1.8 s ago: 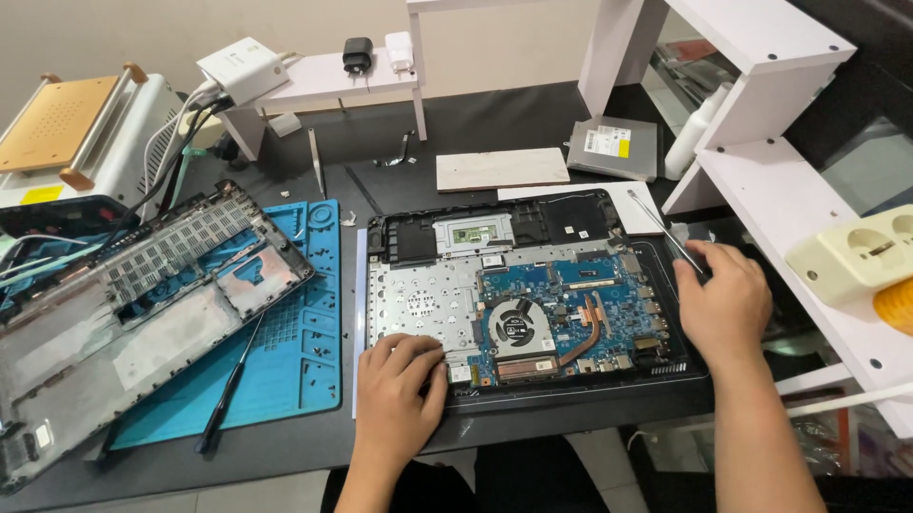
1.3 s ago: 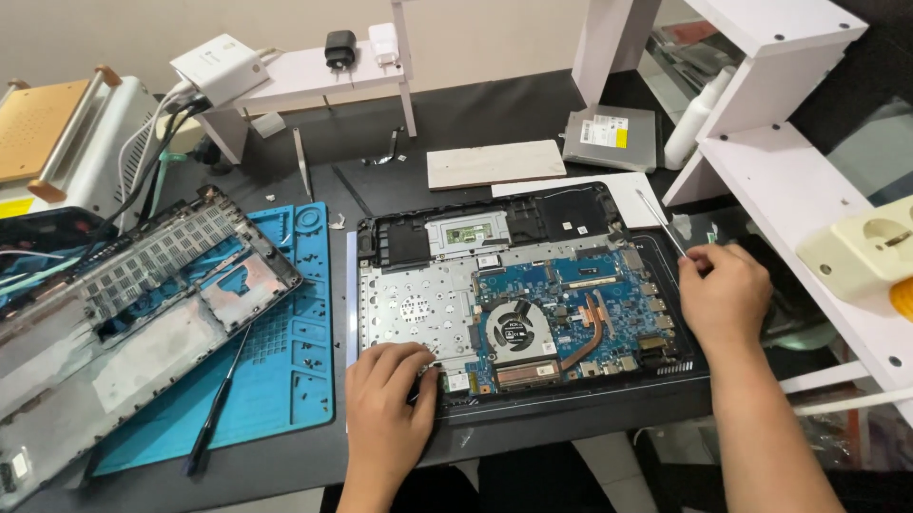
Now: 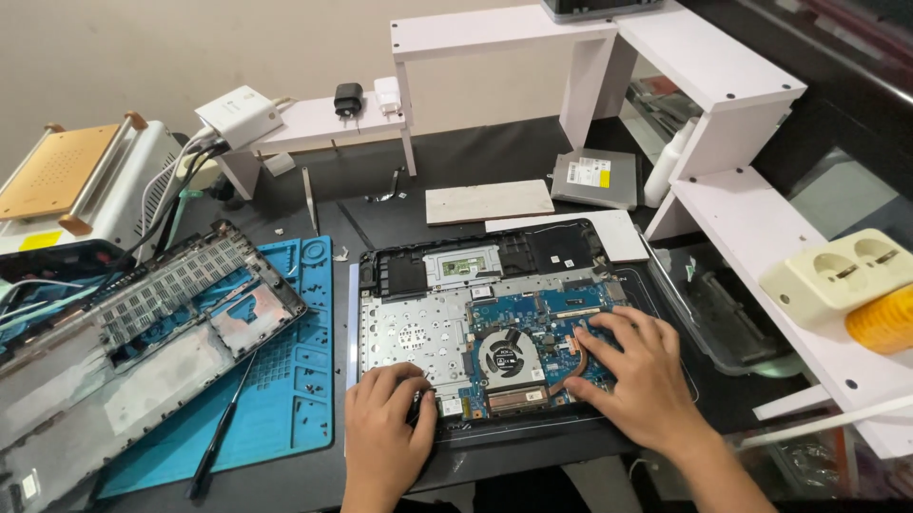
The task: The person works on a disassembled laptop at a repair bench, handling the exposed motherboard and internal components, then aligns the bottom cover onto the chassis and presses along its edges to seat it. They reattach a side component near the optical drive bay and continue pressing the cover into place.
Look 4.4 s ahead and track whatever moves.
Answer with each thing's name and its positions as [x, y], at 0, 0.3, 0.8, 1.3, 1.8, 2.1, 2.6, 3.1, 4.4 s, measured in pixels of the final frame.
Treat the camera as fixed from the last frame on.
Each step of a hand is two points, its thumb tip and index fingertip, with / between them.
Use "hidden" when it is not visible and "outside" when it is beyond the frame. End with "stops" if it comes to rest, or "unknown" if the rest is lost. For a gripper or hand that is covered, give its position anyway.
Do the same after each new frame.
laptop chassis with blue motherboard: [499, 328] [499, 328] [499, 328] [499, 328] [499, 328] [499, 328] [501, 325] [508, 323] [515, 315]
left hand: [428, 395]/[424, 390] [417, 392]/[413, 381] [398, 384]/[373, 356] [393, 379]/[382, 368] [392, 376]/[383, 369] [391, 375]/[384, 368] [396, 377]/[368, 353] [409, 396]/[372, 347] [203, 395]/[185, 365]
right hand: [566, 385]/[581, 333] [603, 343]/[624, 317] [628, 336]/[637, 314] [622, 314]/[631, 308] [588, 259]/[594, 243] [595, 260]/[594, 239] [616, 274]/[634, 270] [640, 303]/[639, 308] [639, 303]/[647, 310]

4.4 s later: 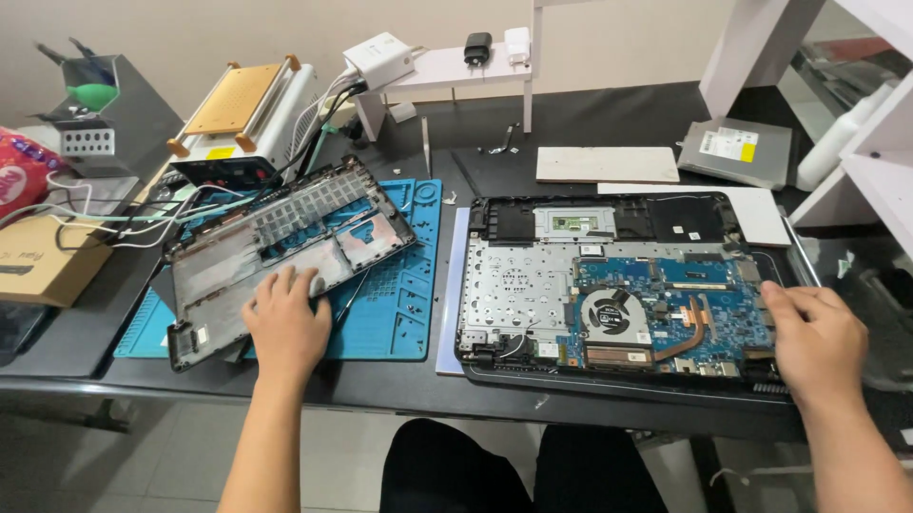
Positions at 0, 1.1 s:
black laptop bottom cover: [282, 256] [245, 227]
left hand: [322, 301]/[311, 272] [265, 278]/[235, 286]

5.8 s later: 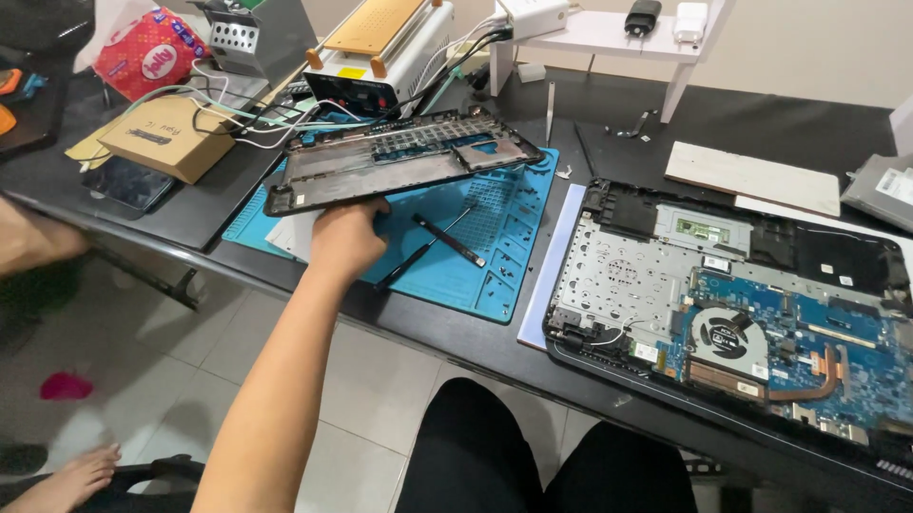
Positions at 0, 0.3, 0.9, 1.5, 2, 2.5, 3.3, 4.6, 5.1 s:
black laptop bottom cover: [399, 160] [396, 166] [395, 155] [405, 162] [412, 172] [425, 183] [428, 193] stops
silver optical drive with yellow label: [302, 232] [296, 233] [296, 214] hidden hidden hidden hidden hidden hidden
black L-shaped panel: hidden hidden [368, 206] [278, 201] [298, 198] stops
left hand: [382, 239]/[384, 213] [363, 240]/[371, 213] [350, 211]/[363, 195] [371, 225]/[378, 208] [392, 240]/[382, 224] [387, 259]/[376, 254] [643, 387]/[643, 334] [642, 385]/[632, 328] [643, 385]/[636, 332]

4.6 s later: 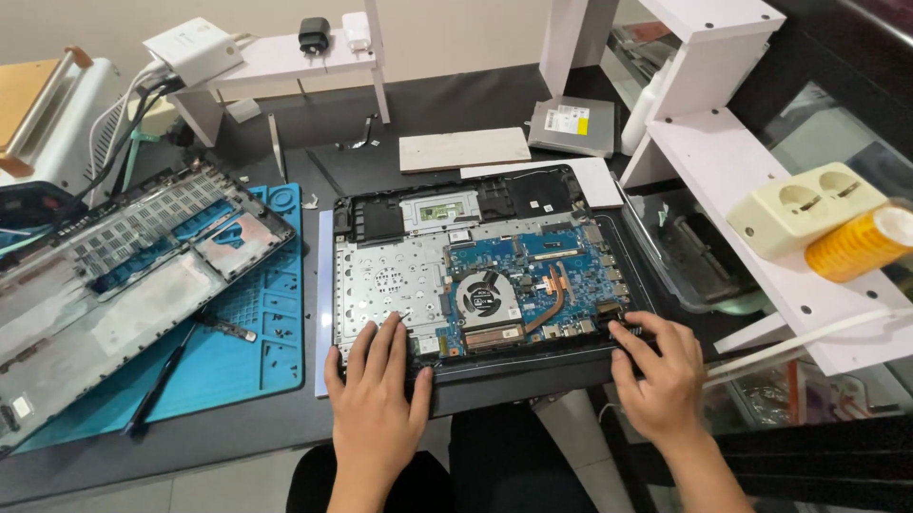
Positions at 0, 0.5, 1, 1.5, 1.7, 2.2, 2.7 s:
black laptop bottom cover: [126, 296] [126, 296] [126, 296] [126, 296] [115, 290] [99, 269] [66, 260]
left hand: [425, 372]/[397, 328] [426, 372]/[401, 330] [428, 373]/[402, 327] [231, 338]/[202, 293] [191, 328]/[162, 287] [123, 308]/[126, 290] [65, 344]/[77, 312]
right hand: [618, 351]/[611, 326] [569, 350]/[567, 310] [563, 357]/[561, 302] [576, 328]/[584, 277] [580, 326]/[587, 279] [580, 324]/[589, 280] [597, 318]/[614, 285]

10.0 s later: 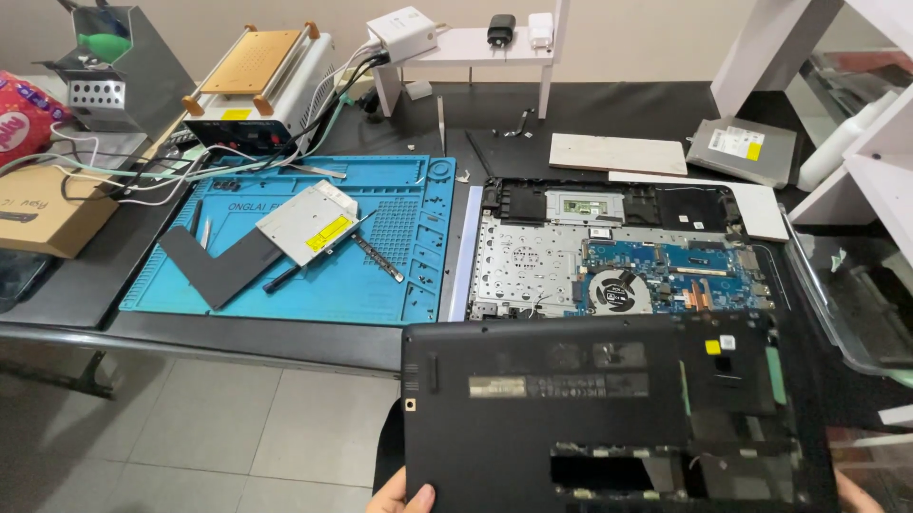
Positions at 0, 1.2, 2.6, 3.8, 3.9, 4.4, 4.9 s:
black laptop bottom cover: [613, 420] [632, 237] [623, 260] [628, 260] [630, 260] [631, 220] [656, 192]
laptop chassis with blue motherboard: [621, 268] [621, 268] [621, 268] [629, 269] [631, 270] [632, 232] [653, 208]
left hand: [428, 478]/[432, 448] [517, 238]/[475, 206] [498, 265]/[467, 230] [506, 230]/[472, 207] [505, 221]/[472, 204] [492, 191]/[489, 175] [474, 202]/[458, 150]

